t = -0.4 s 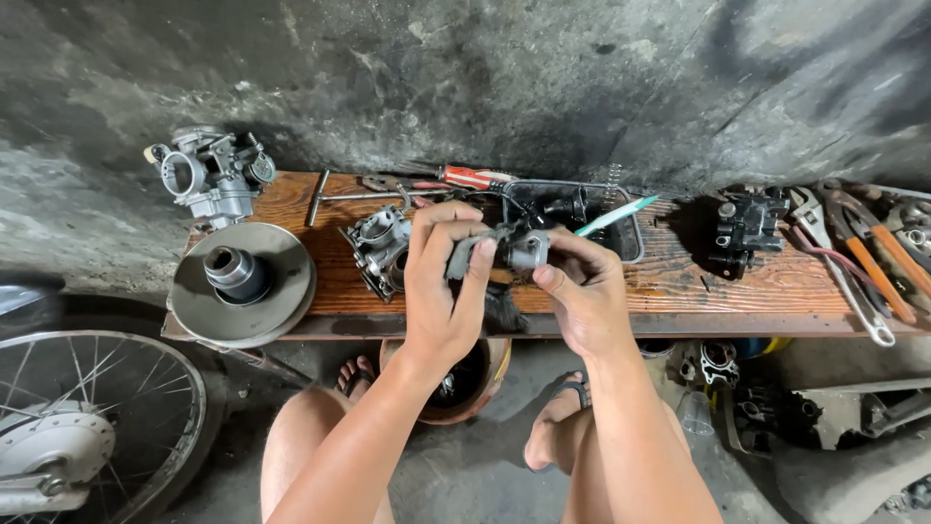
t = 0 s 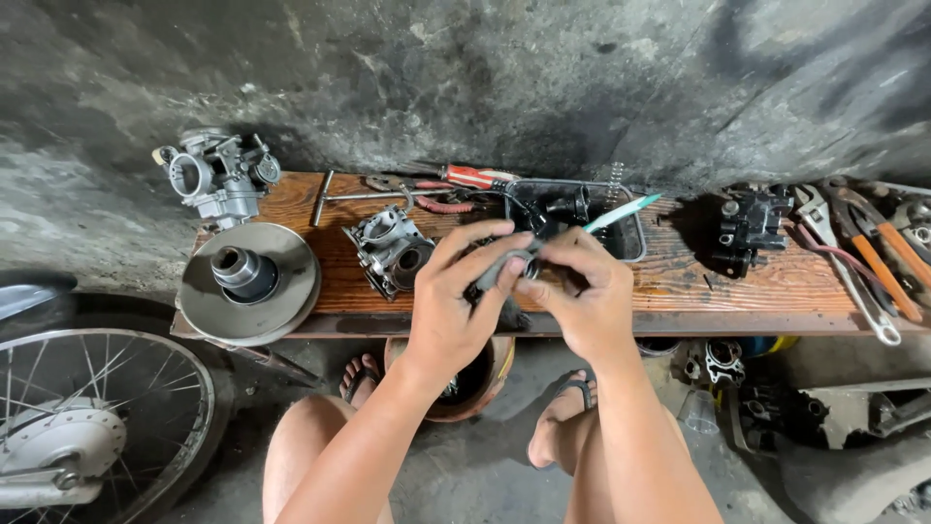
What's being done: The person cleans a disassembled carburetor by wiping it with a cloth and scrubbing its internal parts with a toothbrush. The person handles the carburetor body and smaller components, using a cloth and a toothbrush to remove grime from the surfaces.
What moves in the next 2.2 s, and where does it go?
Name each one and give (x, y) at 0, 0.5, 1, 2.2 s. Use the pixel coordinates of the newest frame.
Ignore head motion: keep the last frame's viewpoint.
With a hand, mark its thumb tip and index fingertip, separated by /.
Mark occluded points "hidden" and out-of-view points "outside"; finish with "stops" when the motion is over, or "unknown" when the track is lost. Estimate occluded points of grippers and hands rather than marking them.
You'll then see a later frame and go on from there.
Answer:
dirty gray cloth: (495, 274) (490, 274) (471, 277) (492, 283)
left hand: (514, 260)/(531, 235) (504, 259)/(517, 248) (509, 257)/(498, 249) (530, 274)/(520, 247)
right hand: (517, 286)/(534, 262) (539, 273)/(553, 248) (528, 278)/(555, 265) (555, 275)/(552, 237)

